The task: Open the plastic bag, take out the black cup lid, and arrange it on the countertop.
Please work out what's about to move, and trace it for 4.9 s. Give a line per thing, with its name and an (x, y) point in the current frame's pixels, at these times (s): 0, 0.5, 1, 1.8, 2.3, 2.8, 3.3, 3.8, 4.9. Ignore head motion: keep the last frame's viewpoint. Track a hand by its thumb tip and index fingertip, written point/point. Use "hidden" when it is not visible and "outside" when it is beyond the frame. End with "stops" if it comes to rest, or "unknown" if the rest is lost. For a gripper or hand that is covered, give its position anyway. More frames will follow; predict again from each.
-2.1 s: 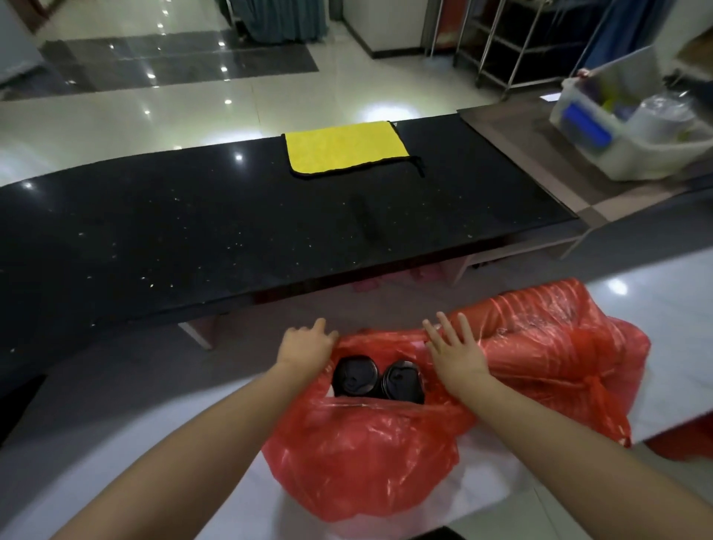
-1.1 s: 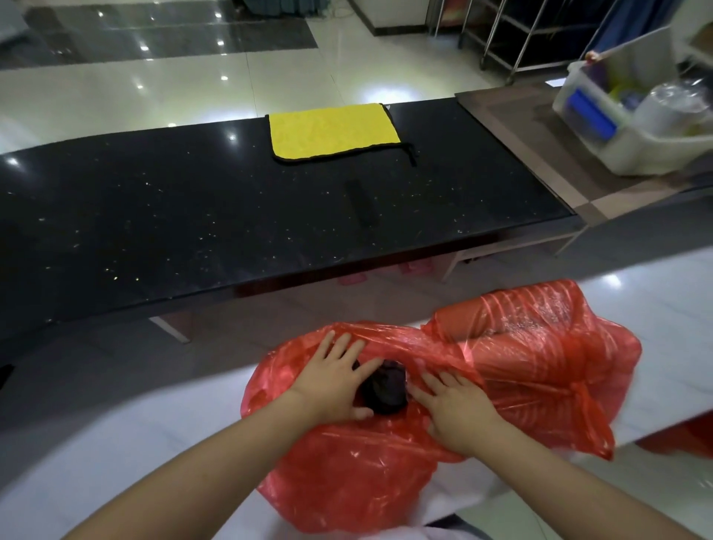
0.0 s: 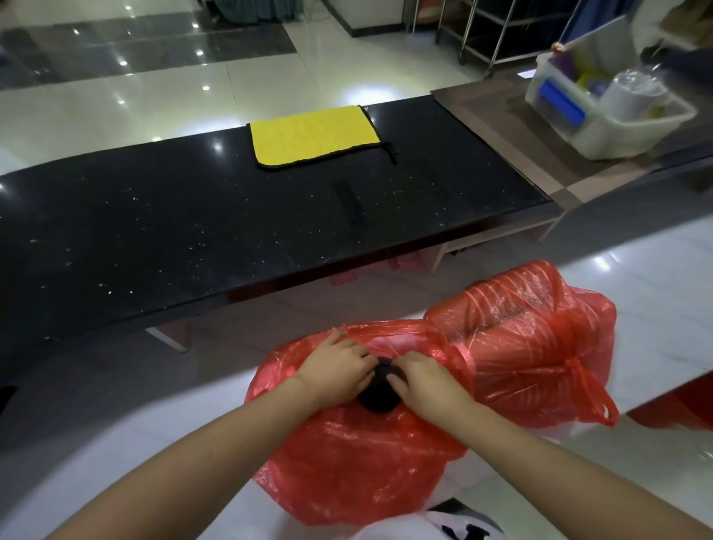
red plastic bag: (354, 429) (361, 432) (362, 430) (344, 384) (344, 384) (344, 384) (344, 384) (344, 384) (366, 417)
stack of black cup lids: (381, 386) (371, 388) (379, 378) outside outside outside outside outside outside
left hand: (372, 373)/(371, 362) (337, 384)/(337, 375) (345, 381)/(349, 367) outside outside outside outside outside (304, 401)/(296, 364)
right hand: (389, 375)/(394, 369) (376, 415)/(358, 361) (376, 412)/(369, 352) outside/(262, 528) outside outside outside outside (336, 407)/(327, 360)

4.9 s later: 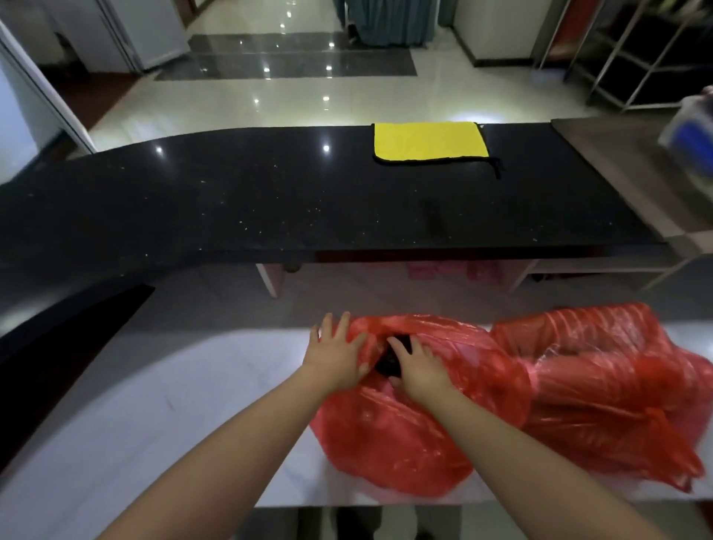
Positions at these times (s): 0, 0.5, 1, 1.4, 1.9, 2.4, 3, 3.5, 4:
red plastic bag: (412, 403) (406, 405) (416, 402) (397, 400) stops
stack of black cup lids: (393, 355) (395, 352) (416, 356) (343, 427) outside outside outside outside outside
left hand: (367, 362)/(366, 329) (366, 368)/(354, 319) (371, 354)/(367, 325) (272, 492)/(263, 461) outside unknown
right hand: (391, 379)/(392, 337) (382, 376)/(390, 333) (401, 387)/(413, 338) (339, 487)/(329, 422) outside outside outside outside (424, 403)/(426, 399)

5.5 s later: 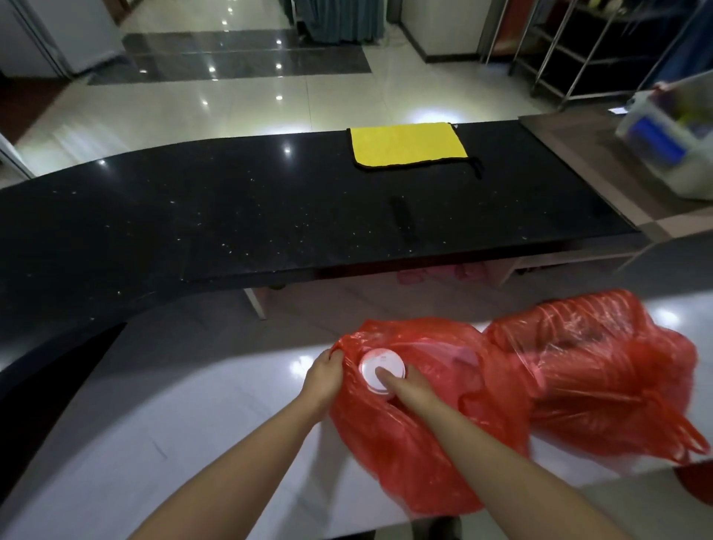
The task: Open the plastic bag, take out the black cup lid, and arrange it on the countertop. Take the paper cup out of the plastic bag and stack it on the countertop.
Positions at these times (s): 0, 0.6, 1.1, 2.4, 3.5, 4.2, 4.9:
red plastic bag: (429, 412) (421, 407) (436, 398) stops
stack of white cup lids: (381, 371) (393, 366) (411, 423) hidden hidden hidden hidden
left hand: (339, 349)/(352, 352) (342, 341)/(343, 348) (401, 445)/(365, 392) unknown
right hand: (376, 375)/(385, 368) (391, 353)/(402, 357) (390, 380)/(390, 364) unknown

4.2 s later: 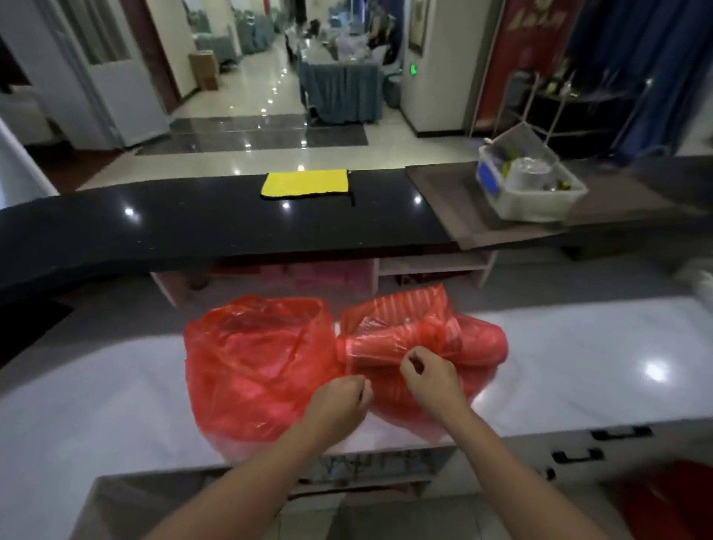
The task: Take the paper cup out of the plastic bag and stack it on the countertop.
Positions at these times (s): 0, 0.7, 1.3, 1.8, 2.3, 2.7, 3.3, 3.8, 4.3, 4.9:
red plastic bag with handles: (418, 351) (411, 351) (419, 347) (433, 352) (430, 348) (429, 352) (426, 350) (427, 350) (423, 350) (426, 363)
left hand: (368, 380)/(357, 401) (416, 374)/(421, 358) (421, 348)/(421, 350) (419, 310)/(421, 310) (434, 307)/(432, 306) (435, 314)/(430, 316) (427, 308)/(425, 312) (427, 307)/(426, 308) (389, 299)/(394, 307) (426, 353)/(430, 343)
right hand: (405, 365)/(405, 372) (443, 369)/(435, 368) (436, 358)/(436, 351) (437, 310)/(442, 312) (438, 306)/(439, 307) (440, 320)/(441, 317) (448, 316)/(448, 316) (439, 318)/(439, 317) (510, 336)/(491, 330) (456, 342)/(452, 336)

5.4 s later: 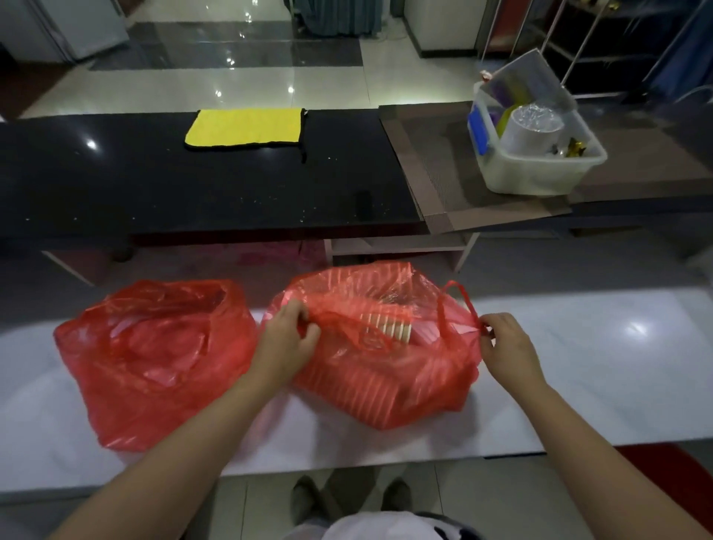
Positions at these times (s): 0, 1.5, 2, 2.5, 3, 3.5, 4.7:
red plastic bag with handles: (377, 343) (384, 369) (375, 354) (378, 361) (373, 368) (374, 360) (383, 300)
stack of brown paper cups: (362, 278) (362, 278) (362, 278) (362, 278) (362, 278) (344, 301) outside
left hand: (310, 325)/(305, 320) (329, 308)/(332, 310) (310, 249)/(310, 252) (358, 319)/(376, 304) (318, 324)/(339, 272) (319, 302)/(341, 271) (206, 474)/(207, 432)
right hand: (490, 337)/(479, 326) (477, 310)/(498, 339) (368, 342)/(375, 341) (413, 311)/(410, 292) (435, 331)/(416, 296) (374, 335)/(370, 285) outside/(282, 443)

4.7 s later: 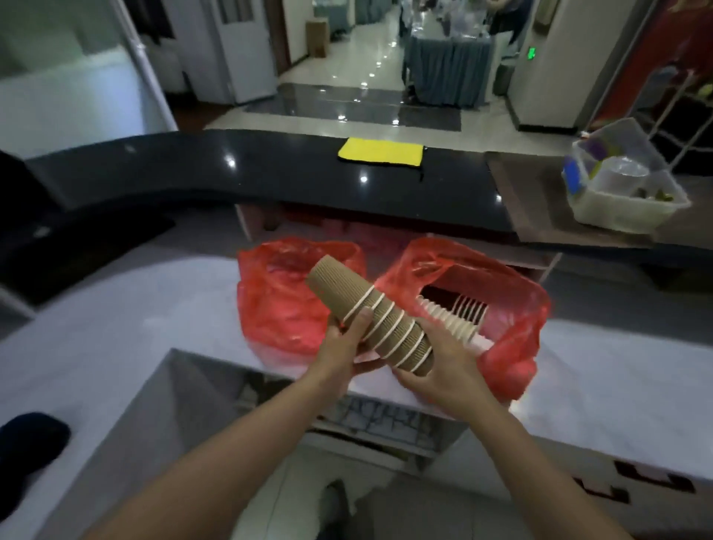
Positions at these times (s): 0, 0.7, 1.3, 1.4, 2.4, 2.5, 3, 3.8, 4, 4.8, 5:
red plastic bag with handles: (468, 317) (468, 317) (468, 317) (468, 317) (468, 317) (468, 317) (468, 317) (452, 357) (452, 362) (455, 368) (455, 362)
stack of brown paper cups: (373, 316) outside outside outside outside outside hidden hidden hidden hidden hidden
stack of black paper cups: (455, 304) (455, 304) (455, 304) (455, 304) (455, 304) (455, 304) (455, 304) (458, 300) (452, 301) (477, 303) (484, 299)
left hand: (371, 311)/(360, 305) outside outside outside outside outside (278, 367)/(268, 391) (434, 287)/(436, 283) (427, 289)/(437, 281) (441, 292)/(454, 285) (443, 293)/(457, 286)
right hand: (393, 371)/(408, 321) outside outside outside (19, 486)/(22, 484) (94, 457)/(96, 460) (372, 358)/(382, 361) (469, 312)/(470, 295) (471, 314)/(468, 292) (479, 316)/(491, 291) (486, 318)/(502, 293)

